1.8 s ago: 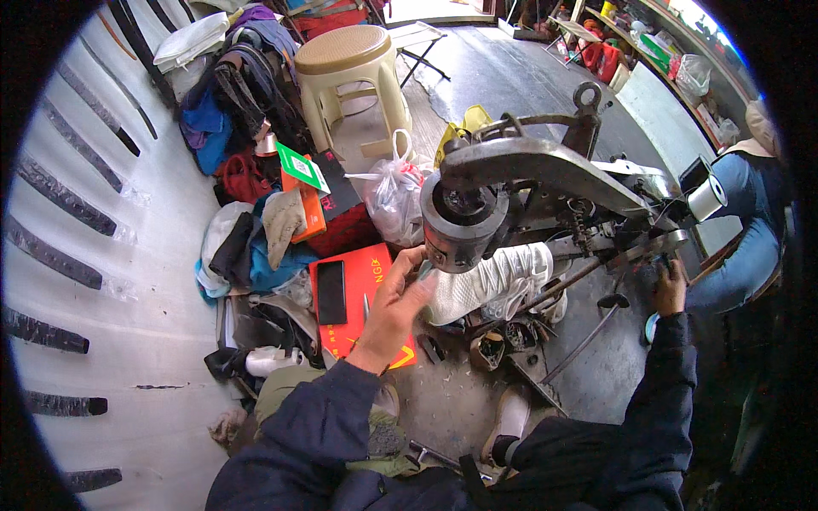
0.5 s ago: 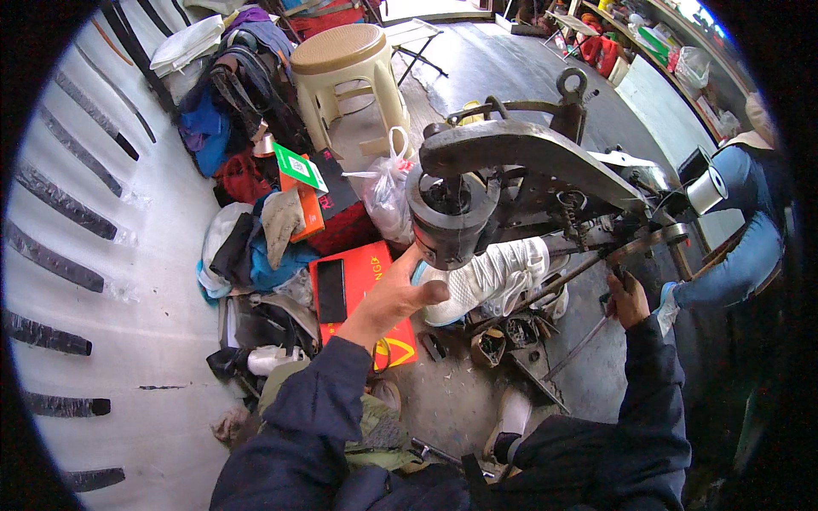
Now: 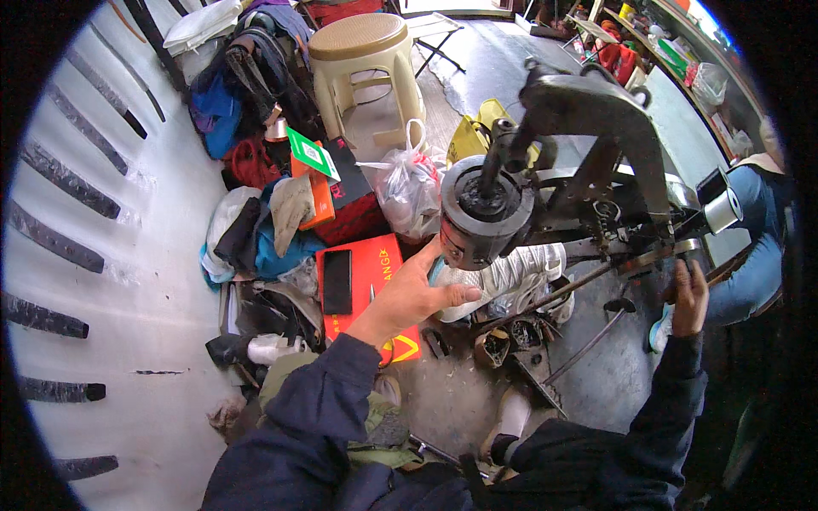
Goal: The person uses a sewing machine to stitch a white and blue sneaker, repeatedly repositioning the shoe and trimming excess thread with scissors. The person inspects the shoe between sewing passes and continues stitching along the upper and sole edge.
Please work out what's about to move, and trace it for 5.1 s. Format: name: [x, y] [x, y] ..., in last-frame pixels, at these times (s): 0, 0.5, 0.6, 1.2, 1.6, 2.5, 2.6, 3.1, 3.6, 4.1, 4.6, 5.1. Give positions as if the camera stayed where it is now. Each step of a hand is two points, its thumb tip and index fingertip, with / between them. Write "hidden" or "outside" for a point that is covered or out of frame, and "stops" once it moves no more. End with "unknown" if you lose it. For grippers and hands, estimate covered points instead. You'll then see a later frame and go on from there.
left hand: [479, 295]/[470, 244] [479, 296]/[473, 242] [478, 298]/[470, 244] [500, 296]/[458, 211] [476, 293]/[453, 234] [472, 289]/[444, 231] [473, 292]/[449, 232] [471, 298]/[453, 235] [469, 302]/[453, 236] [471, 309]/[453, 262] [459, 291]/[454, 238] [450, 288]/[448, 240]
right hand: [680, 265]/[673, 262] [630, 285]/[626, 283] [662, 273]/[656, 266] [626, 285]/[623, 288] [633, 280]/[630, 277] [629, 281]/[626, 288] [629, 282]/[627, 287] [672, 266]/[671, 268] [697, 256]/[691, 264] [628, 280]/[625, 287] [691, 259]/[688, 263] [681, 261]/[674, 262]

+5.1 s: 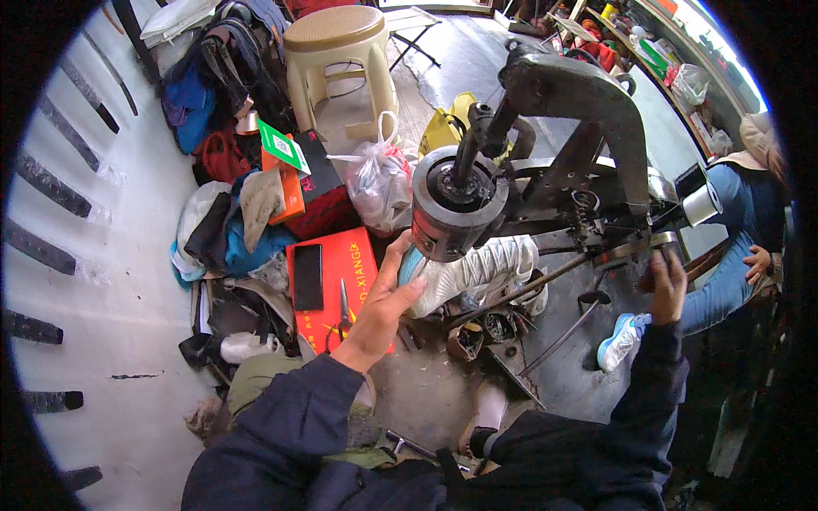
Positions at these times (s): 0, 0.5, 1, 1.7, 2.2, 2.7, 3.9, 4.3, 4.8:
left hand: [422, 282]/[419, 233] [431, 275]/[429, 224] [457, 293]/[437, 219] [472, 289]/[443, 224] [470, 290]/[445, 234] [470, 288]/[446, 227] [447, 269]/[426, 205] [427, 274]/[408, 203] [430, 274]/[407, 207]
right hand: [657, 254]/[650, 255] [597, 279]/[595, 278] [666, 254]/[660, 254] [670, 249]/[666, 248] [622, 270]/[617, 266] [594, 282]/[593, 272] [653, 260]/[653, 251] [588, 281]/[589, 265] [654, 260]/[653, 254]

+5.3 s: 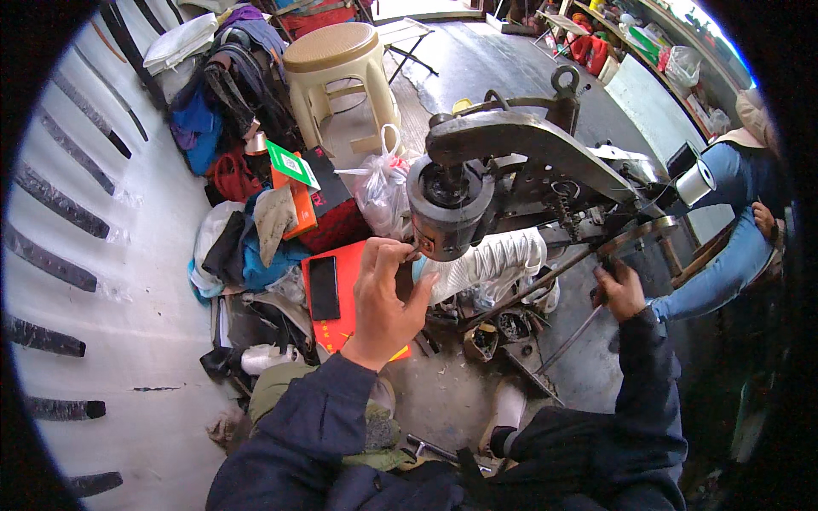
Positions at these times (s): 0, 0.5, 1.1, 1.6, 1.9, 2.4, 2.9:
left hand: [429, 275]/[410, 255] [410, 264]/[407, 252] [414, 262]/[407, 230] [421, 271]/[435, 231] [451, 293]/[440, 239] [450, 286]/[446, 237] [421, 265]/[434, 239]
right hand: [600, 268]/[599, 258] [639, 261]/[641, 250] [666, 242]/[667, 235] [593, 277]/[595, 274] [665, 240]/[661, 239] [625, 259]/[623, 260] [603, 271]/[604, 267]

